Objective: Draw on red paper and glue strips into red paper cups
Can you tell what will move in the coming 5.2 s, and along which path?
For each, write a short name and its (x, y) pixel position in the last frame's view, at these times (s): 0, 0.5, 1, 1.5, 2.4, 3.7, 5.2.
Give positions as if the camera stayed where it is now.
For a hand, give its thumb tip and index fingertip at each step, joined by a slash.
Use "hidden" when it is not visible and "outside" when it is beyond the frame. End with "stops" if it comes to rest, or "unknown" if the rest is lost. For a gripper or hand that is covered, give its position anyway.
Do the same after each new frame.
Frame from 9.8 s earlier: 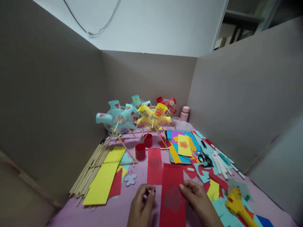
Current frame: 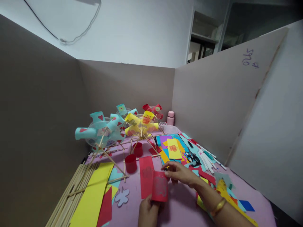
red paper piece with flower drawing: (160, 186) (159, 156) (157, 156) (157, 153) (159, 156) (153, 154) (146, 160)
red paper strip with drawing: (147, 175) (147, 175) (147, 175) (147, 175) (147, 175) (162, 186) (160, 208)
left hand: (163, 195)/(161, 207) (149, 194)/(146, 182) (149, 196)/(148, 188) (148, 196)/(148, 188) (150, 193)/(145, 183) (159, 198)/(151, 178) (158, 193)/(159, 192)
right hand: (163, 174)/(162, 172) (162, 155)/(163, 156) (160, 155)/(160, 152) (162, 151)/(162, 150) (163, 154)/(164, 154) (160, 154)/(157, 154) (175, 184)/(172, 184)

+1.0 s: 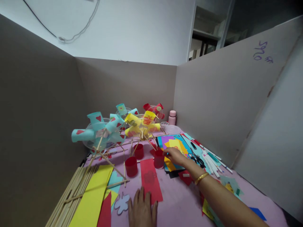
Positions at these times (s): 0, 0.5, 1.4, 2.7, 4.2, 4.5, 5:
red paper piece with flower drawing: (159, 158) (159, 155) (161, 158) (155, 157) (147, 163) stops
red paper strip with drawing: (150, 178) (150, 178) (150, 178) (165, 191) (163, 217) (154, 218) (165, 220)
red paper strip with drawing: hidden hidden hidden hidden (169, 181) (172, 183) (176, 178)
left hand: (150, 202)/(149, 193) (150, 203)/(149, 193) (152, 199)/(146, 187) (162, 204)/(153, 182) (160, 201)/(161, 199) (149, 202)/(151, 207) (155, 203)/(153, 198)
right hand: (162, 157)/(162, 154) (164, 153)/(164, 151) (165, 156)/(166, 156) (162, 157)/(159, 156) (179, 192)/(176, 190) (178, 180)/(179, 188) (170, 202)/(173, 215)

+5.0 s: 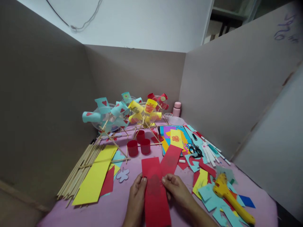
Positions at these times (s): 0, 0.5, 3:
yellow hot glue gun: (227, 193) (227, 193) (255, 196)
red paper strip with drawing: (155, 191) (158, 193) (169, 223)
left hand: (147, 176)/(147, 174) (149, 188)/(154, 179) (161, 221)/(162, 194)
right hand: (161, 178)/(163, 189) (163, 179)/(163, 185) (253, 198)/(251, 184)

